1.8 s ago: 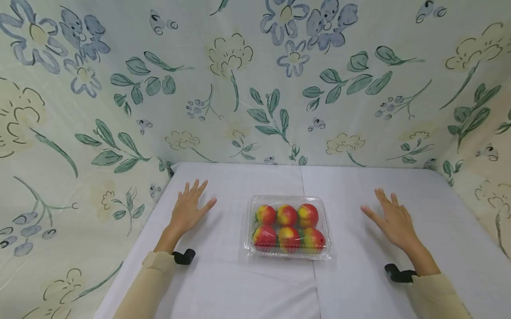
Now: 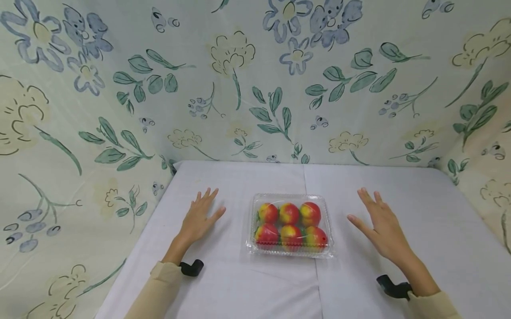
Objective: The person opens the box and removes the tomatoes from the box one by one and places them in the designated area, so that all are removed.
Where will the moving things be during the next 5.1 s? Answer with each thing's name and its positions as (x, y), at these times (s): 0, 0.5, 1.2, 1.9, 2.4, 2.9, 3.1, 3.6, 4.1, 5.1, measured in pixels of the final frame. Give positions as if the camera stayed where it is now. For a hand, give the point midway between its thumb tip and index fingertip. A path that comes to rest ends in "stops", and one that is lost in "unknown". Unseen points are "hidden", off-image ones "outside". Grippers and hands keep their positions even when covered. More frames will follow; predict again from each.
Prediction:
right hand: (360, 205) (345, 208) (327, 216) (311, 227) (303, 235) (296, 242) (294, 244) stops

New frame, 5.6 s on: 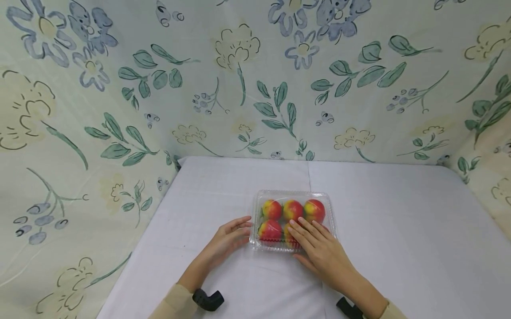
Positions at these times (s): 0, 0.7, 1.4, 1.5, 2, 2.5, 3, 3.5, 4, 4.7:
left hand: (253, 225) (253, 233) (255, 237) (255, 238) (255, 241) stops

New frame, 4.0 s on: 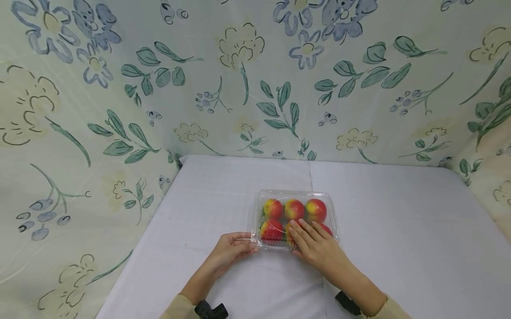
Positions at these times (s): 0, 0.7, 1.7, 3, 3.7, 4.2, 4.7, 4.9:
right hand: (296, 241) (295, 241) (297, 240) (308, 233) (314, 230) (325, 223) (330, 215) (332, 212)

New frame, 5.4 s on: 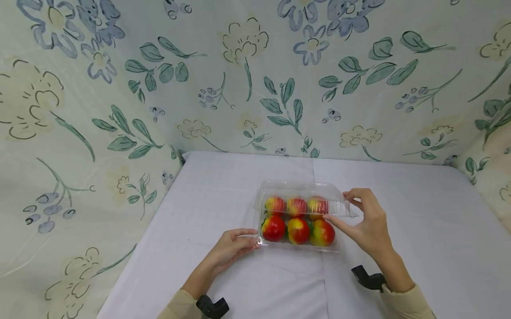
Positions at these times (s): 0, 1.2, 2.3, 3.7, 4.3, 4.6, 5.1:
clear plastic clamshell box: (298, 216) (299, 215) (298, 212) (299, 208) stops
right hand: (342, 209) (356, 194) (350, 186) (344, 183) (343, 179) (343, 177) (340, 176)

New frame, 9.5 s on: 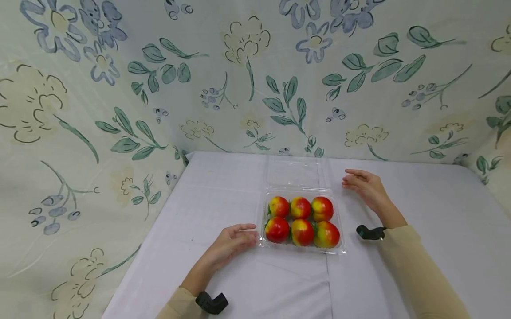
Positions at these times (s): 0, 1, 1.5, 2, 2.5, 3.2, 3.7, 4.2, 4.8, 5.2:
left hand: (259, 233) (256, 213) (259, 209) (262, 208) (265, 207) stops
right hand: (351, 174) (355, 177) (352, 184) (344, 198) (341, 210) (335, 219) (336, 224) (334, 228) (329, 231) (328, 234)

